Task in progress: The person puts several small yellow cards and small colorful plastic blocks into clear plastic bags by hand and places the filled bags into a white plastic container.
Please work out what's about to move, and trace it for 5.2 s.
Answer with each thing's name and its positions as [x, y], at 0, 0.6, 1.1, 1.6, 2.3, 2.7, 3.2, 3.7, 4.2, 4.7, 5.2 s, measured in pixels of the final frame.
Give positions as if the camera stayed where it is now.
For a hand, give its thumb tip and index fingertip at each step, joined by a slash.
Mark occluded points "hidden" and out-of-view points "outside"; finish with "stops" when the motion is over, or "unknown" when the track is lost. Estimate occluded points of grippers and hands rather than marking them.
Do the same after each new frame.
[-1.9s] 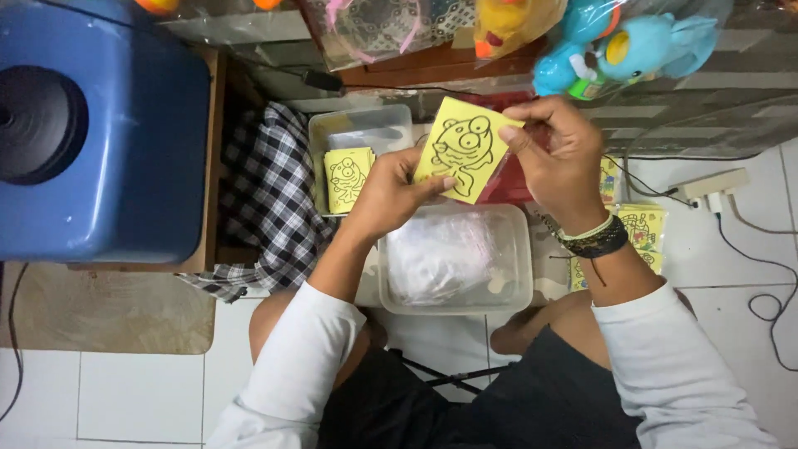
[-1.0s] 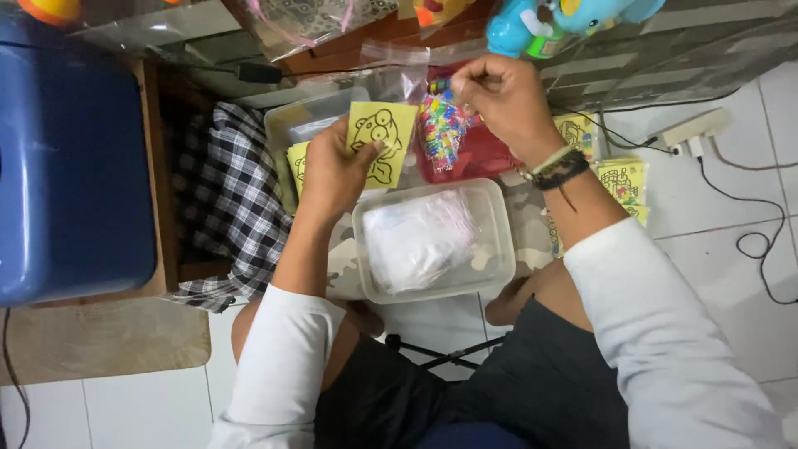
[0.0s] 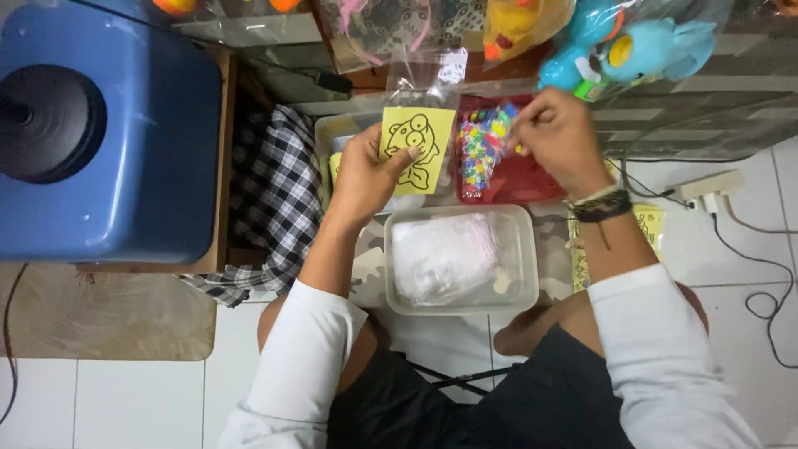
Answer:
yellow fish card: [415, 150] [459, 164] [461, 166] [458, 166] [412, 130] [400, 126] [402, 124] [458, 157] [468, 163] [461, 160] [472, 165]
clear plastic bag: [420, 123] [466, 145] [467, 144] [470, 144] [412, 106] [397, 100] [400, 97] [464, 137] [474, 142] [467, 141] [478, 143]
strip of small colorful blocks: [504, 127] [505, 116] [501, 123] [473, 167] [425, 132] [409, 125] [414, 125] [468, 158] [478, 165] [472, 161] [481, 167]
thin wooden stick: hidden hidden hidden hidden hidden hidden hidden [534, 87] [511, 115] [502, 120] [503, 119]
left hand: [423, 149]/[421, 137] [460, 168]/[460, 157] [464, 169]/[466, 159] [464, 170]/[466, 155] [419, 131]/[411, 126] [402, 125]/[398, 116] [410, 125]/[404, 114] [458, 161]/[459, 155] [467, 168]/[469, 158] [463, 164]/[468, 151] [472, 170]/[474, 156]
right hand: [515, 127]/[519, 121] [522, 108]/[520, 101] [517, 118]/[513, 110] [489, 130]/[495, 127] [450, 150]/[446, 148] [444, 159]/[446, 141] [469, 113]/[465, 107] [542, 69]/[556, 58] [528, 89]/[528, 78] [516, 98]/[513, 87] [514, 99]/[518, 91]

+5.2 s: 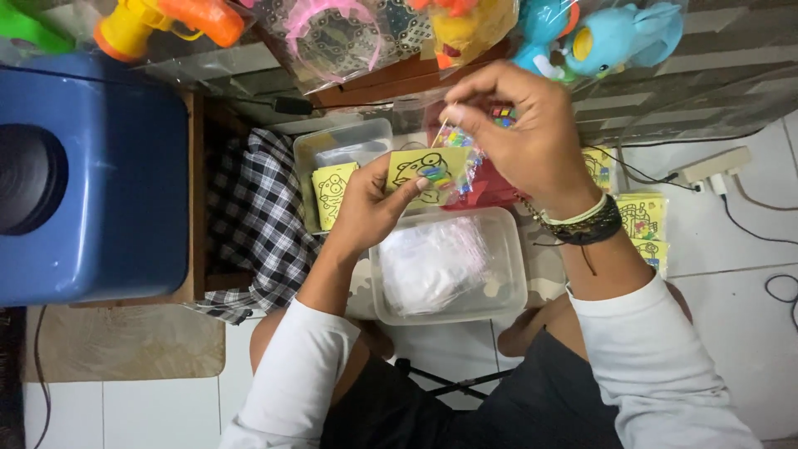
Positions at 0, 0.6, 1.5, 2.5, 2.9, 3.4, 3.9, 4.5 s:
yellow fish card: [426, 176] [420, 179] [424, 181] [423, 191] [428, 185] [433, 194] [423, 181] [424, 184]
clear plastic bag: [430, 153] [421, 160] [427, 160] [424, 171] [428, 163] [430, 171] [422, 158] [423, 181]
strip of small colorful blocks: [436, 177] [432, 177] [418, 208] [427, 218] [426, 204] [444, 227] [432, 207] [429, 201]
thin wooden stick: [439, 132] [430, 157] hidden hidden hidden hidden hidden hidden
left hand: [427, 181]/[429, 167] [421, 178]/[424, 159] [418, 168]/[425, 160] [414, 156]/[421, 148] [417, 149]/[428, 144] [400, 152]/[380, 110] [416, 161]/[415, 136] [414, 171]/[416, 156]
right hand: [448, 111]/[450, 103] [422, 136]/[420, 139] [433, 137]/[443, 138] [454, 154]/[455, 169] [450, 145]/[448, 154] [463, 133]/[461, 125] [441, 164]/[442, 129] [449, 167]/[444, 157]

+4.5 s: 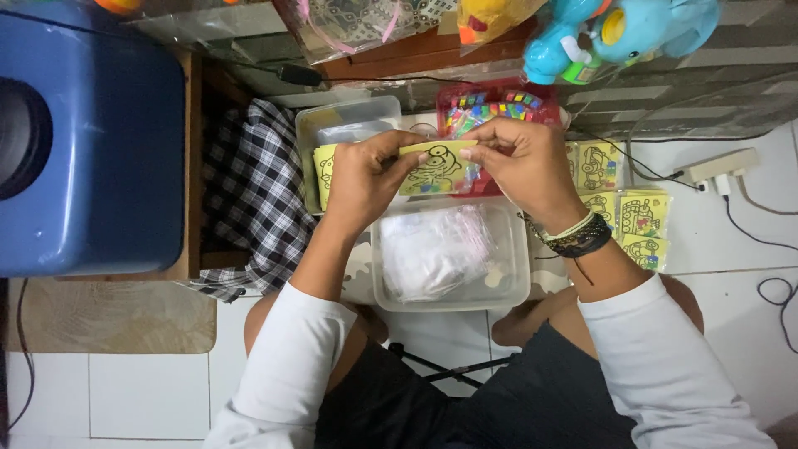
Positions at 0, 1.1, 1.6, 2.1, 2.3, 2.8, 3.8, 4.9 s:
yellow fish card: [435, 168] [420, 154] [665, 125] [624, 206] [583, 198] [596, 207] [588, 215] [588, 215]
clear plastic bag: [435, 166] [420, 154] [665, 125] [624, 206] [583, 198] [596, 207] [588, 215] [588, 215]
strip of small colorful blocks: [440, 187] [442, 182] [648, 164] [619, 227] [580, 218] hidden hidden hidden
left hand: [426, 154]/[430, 138] [386, 137]/[373, 141] [415, 162]/[409, 154] [395, 192]/[398, 183] [390, 191]/[394, 183] [395, 206]/[395, 190] [412, 242]/[414, 239] [407, 177]/[410, 175]
right hand: [464, 152]/[460, 141] [462, 145]/[463, 136] [680, 123]/[678, 124] [645, 219]/[636, 212] [604, 210]/[594, 205] [582, 220]/[582, 227] [447, 242]/[444, 213] [433, 149]/[432, 135]

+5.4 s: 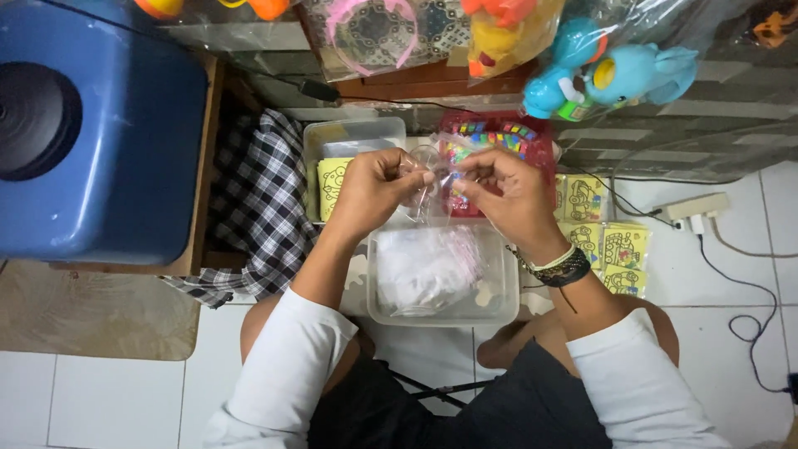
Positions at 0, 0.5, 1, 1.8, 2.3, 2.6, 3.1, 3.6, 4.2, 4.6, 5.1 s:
clear plastic bag: [431, 185] [372, 131] [314, 126] [306, 121] [296, 110] [309, 116] [311, 114] [317, 109] [361, 134] [435, 176] [444, 190]
yellow fish card: [333, 186] [333, 186] [333, 186] [333, 186] [351, 175] [348, 193] [345, 192] [338, 186] [474, 115] [527, 99] [508, 120]
left hand: [431, 180]/[429, 177] [369, 148]/[366, 137] [308, 143]/[302, 131] [294, 134]/[290, 131] [284, 129]/[281, 125] [302, 129]/[298, 118] [301, 130]/[296, 118] [305, 124]/[300, 116] [358, 147]/[355, 138] [438, 180]/[437, 173] [446, 187]/[451, 171]
right hand: [456, 184]/[462, 162] [453, 164]/[450, 154] [364, 177]/[351, 153] [352, 170]/[351, 168] [365, 157]/[359, 149] [344, 183]/[346, 164] [336, 168]/[341, 162] [343, 173]/[336, 175] [499, 111]/[507, 117] [557, 100]/[566, 105] [550, 117]/[553, 119]

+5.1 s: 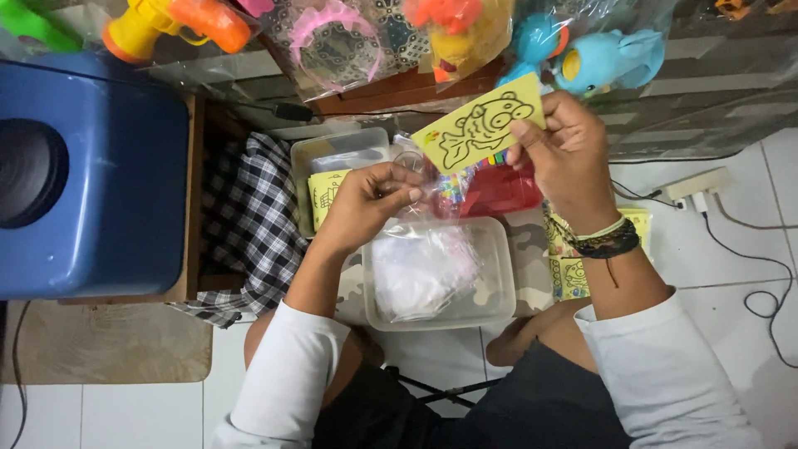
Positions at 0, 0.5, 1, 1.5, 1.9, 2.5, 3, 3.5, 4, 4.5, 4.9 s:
clear plastic bag: [421, 200] [420, 200] [435, 178] [425, 188] [414, 168] [386, 148] [388, 146] [387, 149] [393, 146] [403, 150] [403, 148]
yellow fish card: [480, 125] [463, 144] [439, 171] [421, 206] [407, 190] [382, 173] [386, 172] [387, 173] [391, 172] [400, 177] [400, 173]
left hand: [423, 197]/[427, 180] [426, 196]/[426, 186] [435, 192]/[431, 186] [431, 181]/[429, 169] [408, 186]/[405, 174] [384, 166]/[378, 156] [386, 167]/[379, 153] [389, 166]/[381, 154] [395, 165]/[385, 154] [404, 170]/[395, 162] [399, 168]/[392, 159]
right hand: [515, 120]/[519, 122] [499, 131]/[490, 118] [462, 152]/[465, 138] [440, 180]/[440, 169] [444, 156]/[446, 152] [449, 201]/[449, 174] [449, 193]/[445, 180] [461, 172]/[464, 140] [471, 163]/[463, 159] [454, 207]/[459, 196] [461, 186]/[451, 157]

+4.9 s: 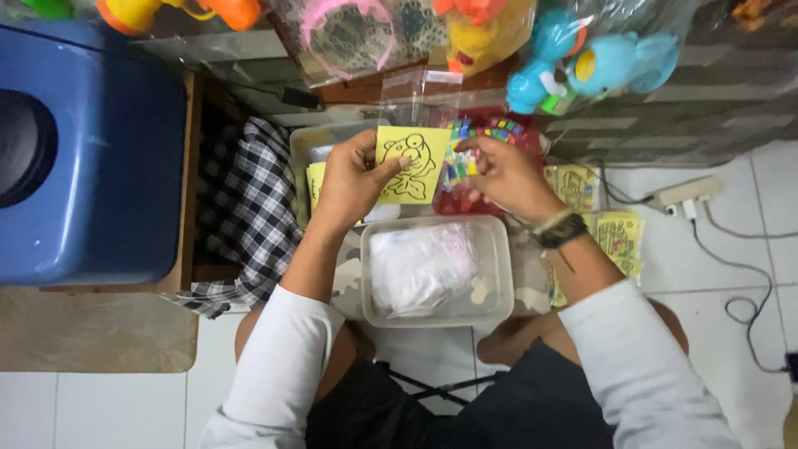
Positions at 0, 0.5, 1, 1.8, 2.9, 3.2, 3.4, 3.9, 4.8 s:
clear plastic bag: [414, 138] [424, 144] [440, 157] [435, 159] [438, 162] [441, 162] [442, 161] [379, 119] [373, 114]
yellow fish card: [410, 165] [418, 169] [432, 178] [429, 179] [431, 184] [435, 183] [434, 182] [381, 140] [376, 142]
strip of small colorful blocks: [465, 162] [505, 138] [489, 110] [466, 145] [461, 144] [447, 158] [446, 191] [404, 154] [398, 153]
left hand: [409, 159]/[402, 149] [415, 165]/[410, 151] [420, 180]/[414, 170] [413, 183]/[416, 166] [429, 183]/[427, 169] [431, 185]/[429, 171] [420, 180]/[418, 168] [378, 136]/[373, 123] [374, 136]/[366, 127]
right hand: [468, 181]/[459, 151] [502, 144]/[501, 124] [498, 113]/[493, 94] [479, 152]/[472, 146] [469, 143]/[469, 137] [455, 148]/[456, 139] [458, 140]/[458, 135] [457, 118]/[455, 113] [411, 173]/[425, 137]

